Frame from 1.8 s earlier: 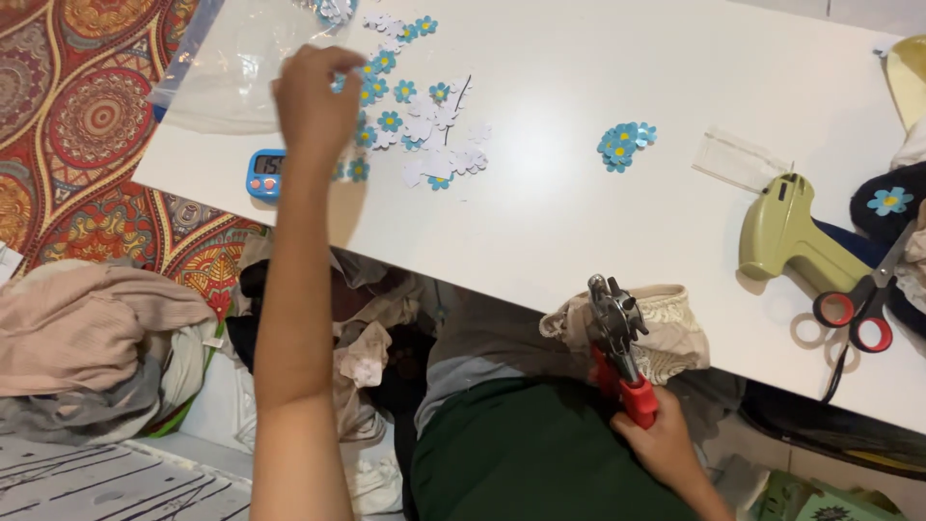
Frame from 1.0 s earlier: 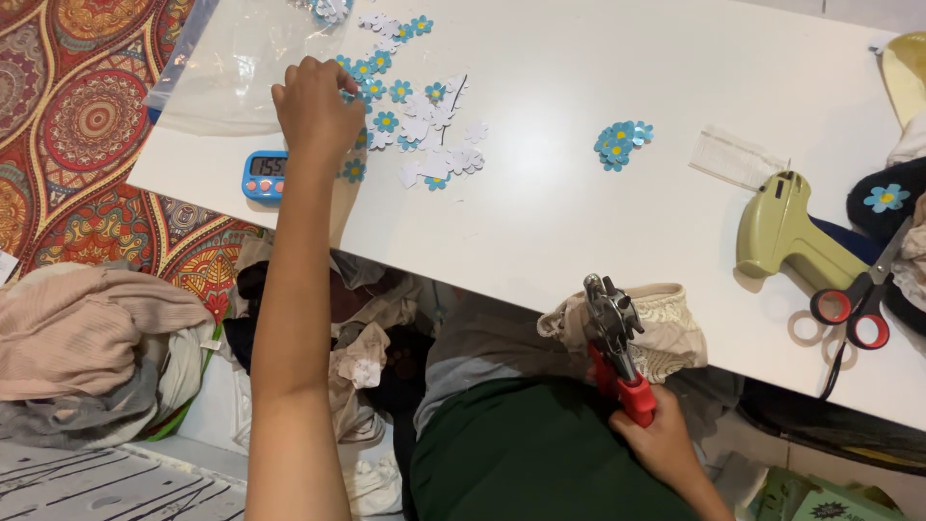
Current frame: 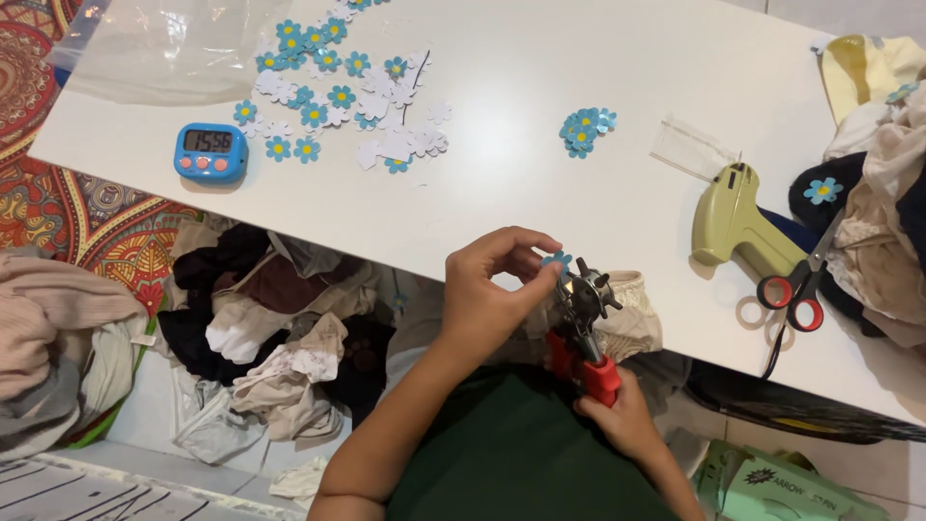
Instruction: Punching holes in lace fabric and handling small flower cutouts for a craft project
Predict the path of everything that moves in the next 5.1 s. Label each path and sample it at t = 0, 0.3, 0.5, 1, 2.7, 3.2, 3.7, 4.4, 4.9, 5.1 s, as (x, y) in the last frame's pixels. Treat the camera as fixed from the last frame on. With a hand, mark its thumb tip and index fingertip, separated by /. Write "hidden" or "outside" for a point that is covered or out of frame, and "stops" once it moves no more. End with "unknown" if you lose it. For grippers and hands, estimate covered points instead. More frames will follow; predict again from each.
red-handled rotary hole punch pliers: (583, 331) (584, 330) (583, 330) (579, 330) (694, 346) (678, 379) (661, 382) (632, 347) (614, 339) (604, 349)
beige lace-trimmed underwear: (608, 316) (608, 316) (608, 316) (608, 316) (556, 282) (545, 282) stops
blue flower cutout: (557, 262) (558, 264) (559, 264) (560, 266) (714, 278) (691, 306) (676, 324) (640, 285) (590, 243) (583, 217)
left hand: (560, 265)/(558, 253) (559, 266)/(564, 258) (559, 266)/(565, 257) (559, 269)/(566, 260) (583, 281)/(593, 249) (685, 457)/(648, 313) (684, 460)/(647, 291) (625, 284)/(656, 271) (587, 245)/(590, 239) (575, 218)/(577, 206)
right hand: (581, 403)/(591, 386) (579, 401)/(594, 395) (578, 396)/(565, 371) (573, 392)/(583, 384) (638, 407)/(624, 366) unknown

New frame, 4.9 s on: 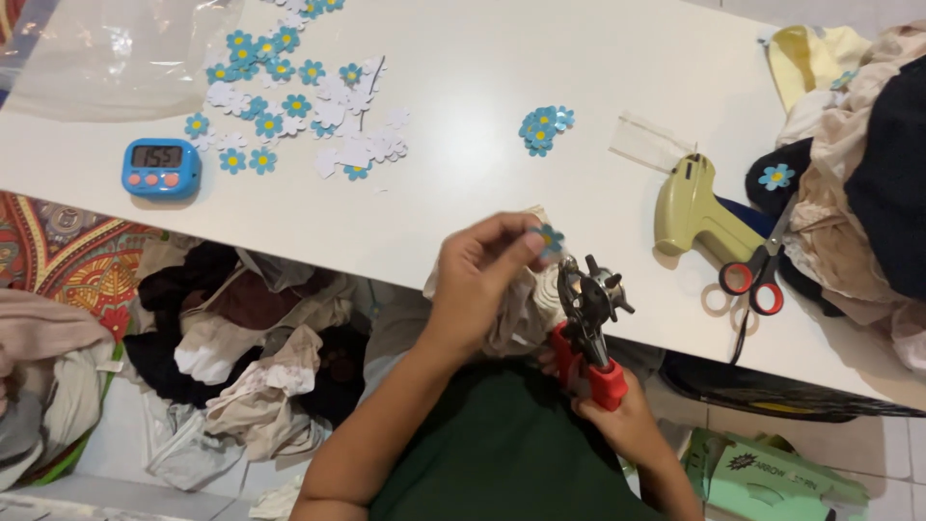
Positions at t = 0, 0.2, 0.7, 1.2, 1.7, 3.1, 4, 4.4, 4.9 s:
red-handled rotary hole punch pliers: (586, 334) (577, 345) (616, 343) (613, 340) (623, 332) (587, 342) (598, 333) (597, 334) (642, 346)
blue flower cutout: (548, 239) (539, 214) (534, 177) (544, 167) hidden hidden hidden hidden hidden
blue flower cutout: hidden hidden hidden hidden hidden (563, 243) (573, 260) (580, 266) (621, 276)
left hand: (542, 241)/(547, 235) (528, 215)/(530, 203) (488, 104)/(495, 91) (536, 198)/(544, 198) (330, 97)/(345, 63) (560, 245)/(541, 241) (575, 259)/(571, 256) (583, 268)/(578, 263) (671, 421)/(622, 288)
right hand: (574, 400)/(571, 372) (572, 404)/(558, 358) (599, 408)/(611, 390) (598, 412)/(609, 394) (605, 404)/(613, 385) (590, 415)/(595, 346) (595, 408)/(585, 373) (580, 386)/(572, 373) (616, 400)/(608, 369)

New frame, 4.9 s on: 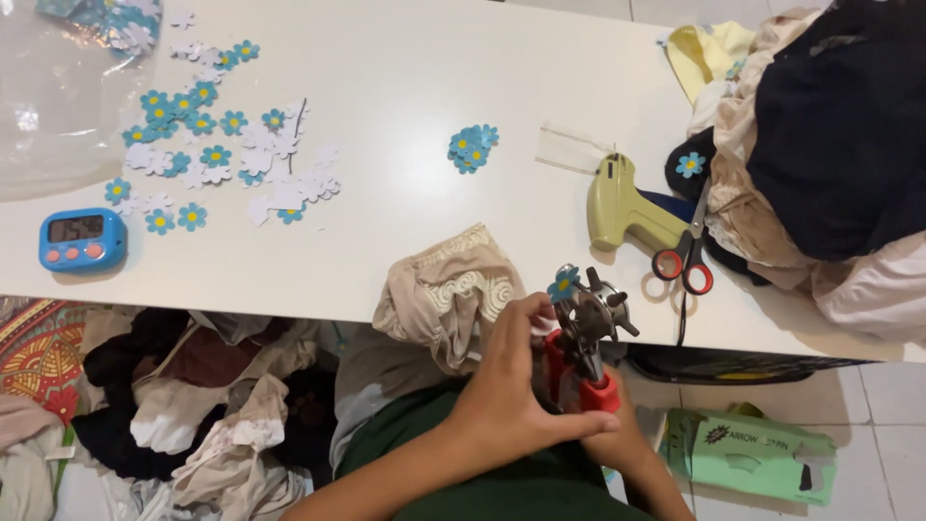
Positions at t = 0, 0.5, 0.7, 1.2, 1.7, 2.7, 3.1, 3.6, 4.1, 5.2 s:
red-handled rotary hole punch pliers: (586, 347) (574, 353) (572, 347) (594, 355) (591, 355) (566, 325) stops
blue flower cutout: (564, 282) (554, 291) (557, 280) (607, 294) (600, 299) (546, 265) (542, 262) (476, 139) hidden hidden
left hand: (609, 418)/(551, 299) (612, 416)/(567, 332) (603, 409)/(546, 280) (595, 415)/(535, 276) (601, 424)/(532, 275) (541, 267)/(540, 268) (536, 262)/(538, 260) (464, 150)/(475, 140) (492, 145)/(468, 95) (498, 158)/(515, 126)
right hand: (577, 401)/(566, 373) (570, 449)/(565, 414) (581, 471)/(578, 441) (573, 483)/(573, 452) (564, 450)/(568, 419) (540, 389)/(530, 355) stops

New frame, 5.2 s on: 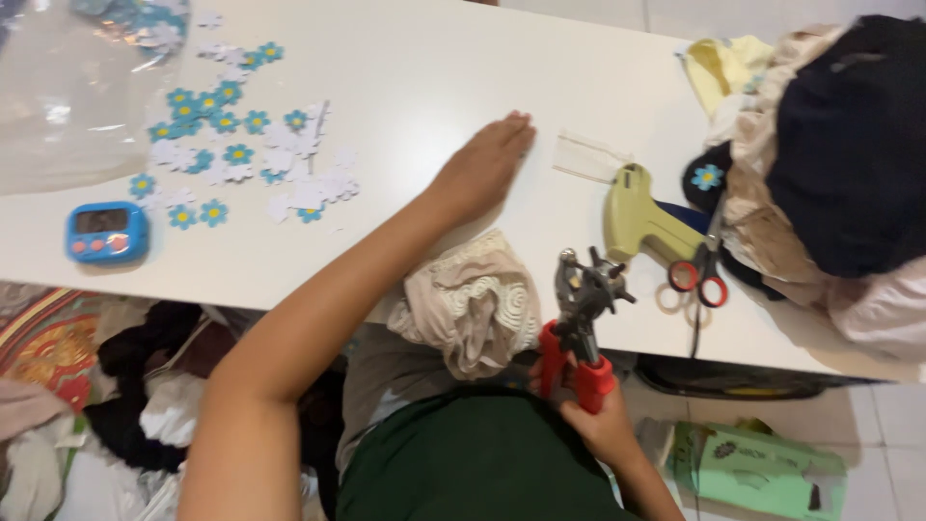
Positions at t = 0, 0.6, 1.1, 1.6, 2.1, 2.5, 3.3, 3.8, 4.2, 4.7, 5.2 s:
red-handled rotary hole punch pliers: (579, 329) (585, 324) (592, 328) (607, 331) (603, 333) (607, 328) (585, 339) (524, 363) (542, 349) (543, 340) (546, 339)
blue flower cutout: hidden hidden hidden hidden hidden hidden (173, 108) (377, 193) (469, 264) (491, 269) (490, 268)
left hand: (517, 158)/(535, 127) (520, 145)/(528, 109) (298, 156)/(283, 105) (193, 120)/(205, 100) (239, 105)/(237, 92) (161, 92)/(165, 82) (176, 99)/(168, 102) (371, 196)/(366, 180) (467, 265)/(451, 260) (488, 270)/(479, 266) (486, 273)/(479, 268)
right hand: (553, 395)/(547, 354) (555, 395)/(549, 348) (564, 397)/(565, 345) (586, 408)/(592, 356) (582, 408)/(589, 362) (581, 401)/(585, 372) (569, 417)/(554, 362) (539, 426)/(530, 377) (546, 420)/(538, 360) (550, 419)/(535, 384) (555, 418)/(544, 383)

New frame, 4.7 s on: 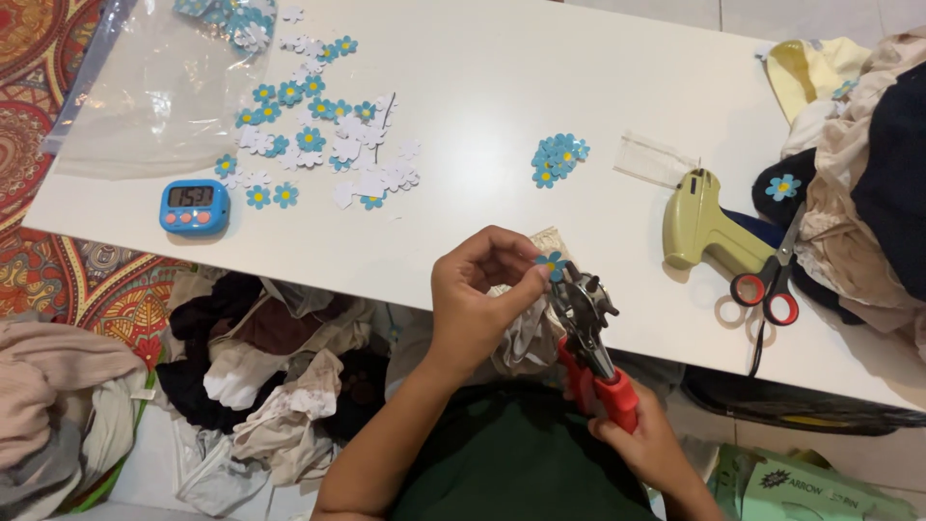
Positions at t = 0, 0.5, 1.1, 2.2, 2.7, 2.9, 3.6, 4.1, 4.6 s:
blue flower cutout: (550, 266) (549, 266) (545, 268) (555, 269) (554, 271) (557, 273) (584, 277) (570, 263) (559, 147)
left hand: (547, 268)/(538, 263) (544, 271)/(538, 264) (540, 273)/(536, 269) (550, 273)/(545, 267) (556, 275)/(549, 270) (556, 277)/(551, 272) (577, 279)/(578, 279) (565, 259)/(567, 258) (564, 157)/(571, 159)
right hand: (592, 424)/(579, 387) (597, 424)/(588, 388) (597, 424)/(591, 365) (597, 423)/(576, 388) (599, 421)/(576, 389) (592, 417)/(573, 394) (587, 415)/(563, 398) stops

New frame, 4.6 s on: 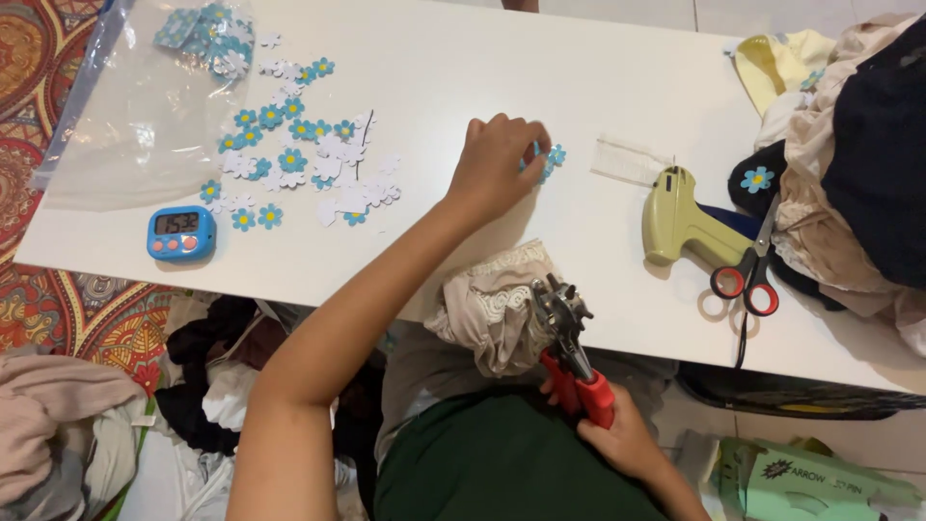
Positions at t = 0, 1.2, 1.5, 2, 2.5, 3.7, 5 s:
red-handled rotary hole punch pliers: (569, 350) (566, 349) (590, 348) (600, 351) (593, 347) (593, 338) (598, 338)
left hand: (538, 161)/(545, 163) (548, 166)/(553, 164) (553, 170)/(571, 135) (587, 147)/(589, 103) (267, 149)/(272, 133) (287, 141)/(274, 120) (259, 129)/(256, 126)
right hand: (580, 426)/(553, 393) (579, 422)/(552, 390) (586, 419)/(562, 387) (589, 421)/(573, 386) (587, 418)/(565, 385) (588, 414)/(575, 376) (596, 415)/(574, 375)

